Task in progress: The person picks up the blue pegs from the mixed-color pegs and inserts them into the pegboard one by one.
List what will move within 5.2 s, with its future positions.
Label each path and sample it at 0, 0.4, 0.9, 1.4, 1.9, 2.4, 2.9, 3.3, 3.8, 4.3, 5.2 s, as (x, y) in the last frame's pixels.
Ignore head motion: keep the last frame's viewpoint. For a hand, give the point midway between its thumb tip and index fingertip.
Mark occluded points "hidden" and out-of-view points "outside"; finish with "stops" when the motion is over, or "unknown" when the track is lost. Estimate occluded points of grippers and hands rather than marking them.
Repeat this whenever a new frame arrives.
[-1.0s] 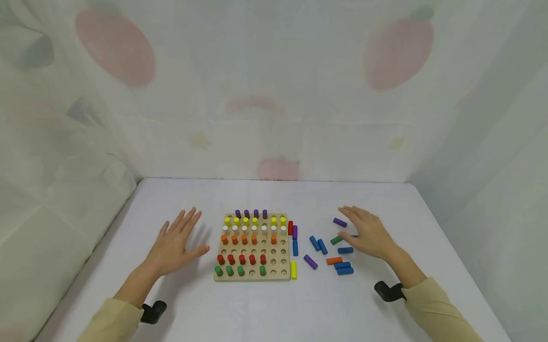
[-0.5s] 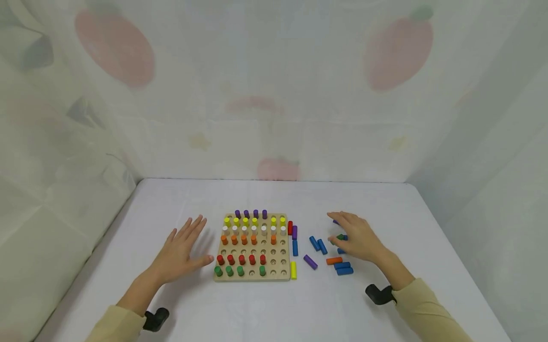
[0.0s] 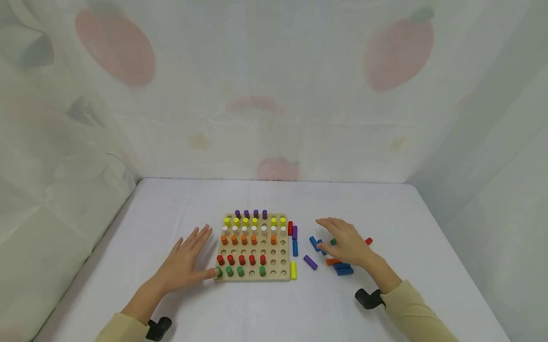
blue peg: (295, 248) (295, 248) (295, 248) (295, 248) (295, 247) (295, 246) (296, 242) (296, 235) (296, 232) (294, 230) (269, 229)
right hand: (312, 235) (303, 238) (295, 242) (289, 249) (287, 249) (287, 249) (289, 244) (290, 238) (290, 235) (286, 232) (262, 229)

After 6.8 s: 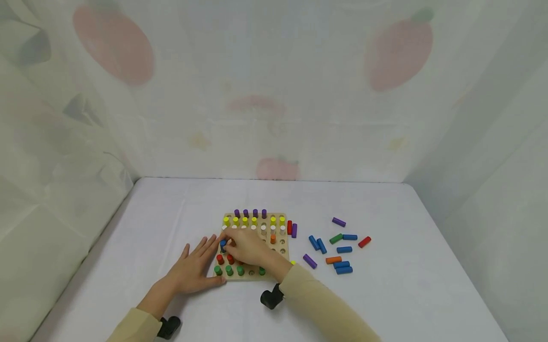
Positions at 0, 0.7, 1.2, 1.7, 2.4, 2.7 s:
right hand: (215, 245) (214, 246) (213, 247) (213, 246) (224, 240) (234, 238)

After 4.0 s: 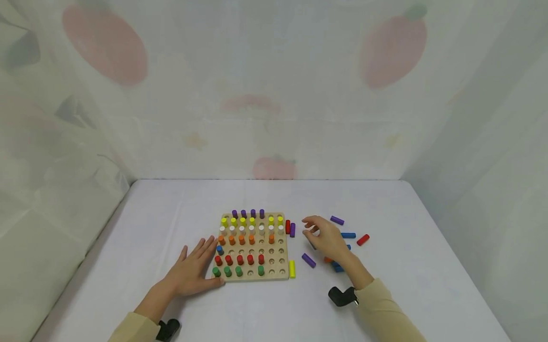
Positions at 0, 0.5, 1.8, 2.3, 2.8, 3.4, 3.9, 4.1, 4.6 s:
blue peg: (313, 245) (313, 245) (309, 240) (307, 232) (302, 228) (294, 225) (283, 225) (278, 226) (264, 230)
right hand: (297, 228) (302, 236) (303, 242) (301, 235) (296, 231) (286, 227) (276, 227) (270, 228) (256, 233)

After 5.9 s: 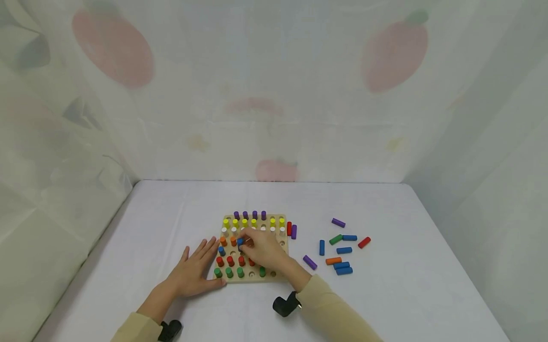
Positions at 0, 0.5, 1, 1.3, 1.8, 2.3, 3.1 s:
blue peg: (241, 242) (236, 246) (233, 247) stops

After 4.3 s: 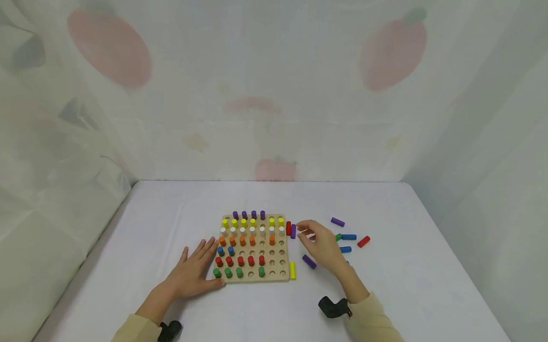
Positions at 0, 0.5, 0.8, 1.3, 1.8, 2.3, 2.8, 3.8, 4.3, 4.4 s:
blue peg: (321, 248) (321, 248) (321, 248) (321, 246) (320, 244) (317, 242) (317, 242) (313, 233) (307, 231) (306, 230)
right hand: (291, 232) (312, 230) (315, 236) (315, 243) (313, 244) (310, 244) (310, 243) (307, 235) (300, 232) (298, 232)

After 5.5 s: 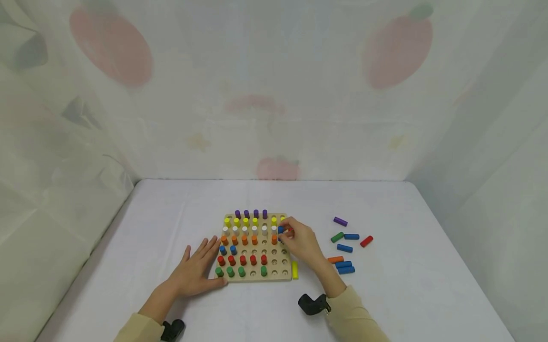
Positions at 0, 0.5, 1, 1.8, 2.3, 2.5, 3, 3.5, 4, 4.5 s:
blue peg: (281, 230) (265, 233) (253, 239) (243, 246) stops
right hand: (273, 233) (257, 235) (244, 239) (234, 248) (235, 248) (234, 249) (234, 249) (238, 245) (251, 242) (274, 246)

